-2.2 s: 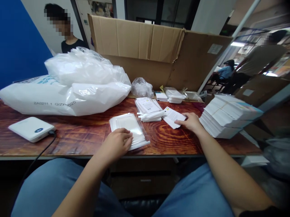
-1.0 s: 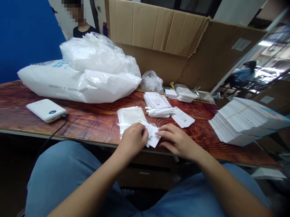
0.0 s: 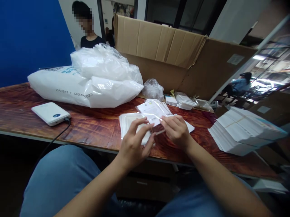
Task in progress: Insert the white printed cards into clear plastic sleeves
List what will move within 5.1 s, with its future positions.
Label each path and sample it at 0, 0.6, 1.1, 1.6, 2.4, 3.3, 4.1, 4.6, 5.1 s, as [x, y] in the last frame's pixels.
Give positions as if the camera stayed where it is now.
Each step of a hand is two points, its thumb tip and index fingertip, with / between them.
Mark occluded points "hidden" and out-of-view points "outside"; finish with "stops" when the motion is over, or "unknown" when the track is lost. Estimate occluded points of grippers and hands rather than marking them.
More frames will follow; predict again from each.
clear plastic sleeve: [152, 113] [156, 109] [156, 109] [156, 109] [156, 109] [156, 109] hidden hidden hidden
white printed card: [188, 126] [181, 124] [185, 123] [189, 114] [156, 142] [144, 132] [163, 104] [161, 108] [161, 108]
clear plastic sleeve: [130, 124] [130, 124] [130, 124] [140, 126] [138, 128] [145, 133] [163, 105] [161, 109] [161, 109]
white printed card: hidden hidden hidden [184, 124] [184, 124] [184, 124] [184, 124] [178, 123] [182, 124]
left hand: [150, 135]/[154, 127] [140, 140]/[139, 144] [144, 136]/[142, 138] [143, 134]/[139, 137] [148, 137]/[146, 139] [152, 142]/[153, 143] [145, 137]/[143, 134] [144, 133]/[142, 137] [145, 136]/[143, 135]
right hand: [165, 127]/[159, 122] [182, 123]/[185, 118] [186, 128]/[193, 122] [195, 120]/[195, 123] [161, 136]/[163, 137] [158, 150]/[153, 145] [167, 112]/[165, 112] [180, 127]/[186, 122] [187, 127]/[192, 124]

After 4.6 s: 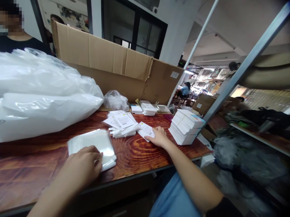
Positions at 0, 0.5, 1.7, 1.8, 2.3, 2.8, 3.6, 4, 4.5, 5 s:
white printed card: [146, 130] [150, 131] [130, 166] [128, 168] [117, 159] [110, 159] [99, 147] [121, 121] stops
clear plastic sleeve: [92, 146] [92, 146] [93, 150] [93, 151] [92, 149] [91, 149] [100, 148] [121, 122] stops
left hand: [103, 155]/[102, 161] [104, 159]/[103, 158] [98, 163]/[100, 164] [97, 163]/[99, 163] [104, 159]/[106, 158] [105, 161]/[107, 161] [112, 163]/[114, 157] [96, 165]/[99, 159] [96, 160]/[97, 161] [98, 160]/[99, 160]
right hand: [145, 136]/[150, 129] [152, 134]/[156, 129] [134, 153]/[138, 154] [133, 154]/[137, 155] [125, 148]/[128, 152] [125, 165]/[118, 165] [123, 161]/[116, 158] [131, 128]/[127, 128] [154, 134]/[156, 127] [153, 135]/[154, 129]

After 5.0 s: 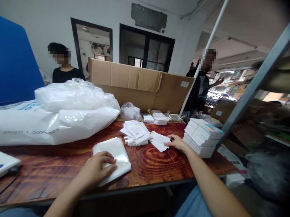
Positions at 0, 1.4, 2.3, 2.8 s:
white printed card: [160, 140] [162, 132] [158, 137] [146, 137]
right hand: [165, 145]/[166, 139] [169, 136]/[169, 136] [164, 139]/[163, 139] [159, 149]/[159, 148]

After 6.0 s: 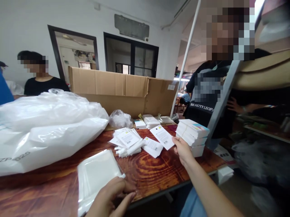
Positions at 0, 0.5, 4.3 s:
white printed card: [163, 137] [155, 144] hidden
small stack of white printed cards: [152, 147] [152, 147] [165, 152]
left hand: [134, 192]/[134, 197] [141, 197]/[145, 192] [159, 158]/[156, 155]
right hand: [171, 136]/[172, 140] [158, 145]/[162, 141] [175, 149]/[162, 147]

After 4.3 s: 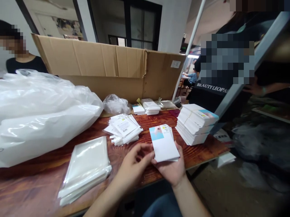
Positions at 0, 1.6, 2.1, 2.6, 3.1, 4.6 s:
small stack of white printed cards: [164, 143] hidden [145, 148] [145, 148] [144, 145] hidden
right hand: [176, 141]/[161, 139] [173, 86]/[182, 84] [159, 130]/[156, 134] [160, 141]/[151, 141] [158, 142]/[152, 140] unknown

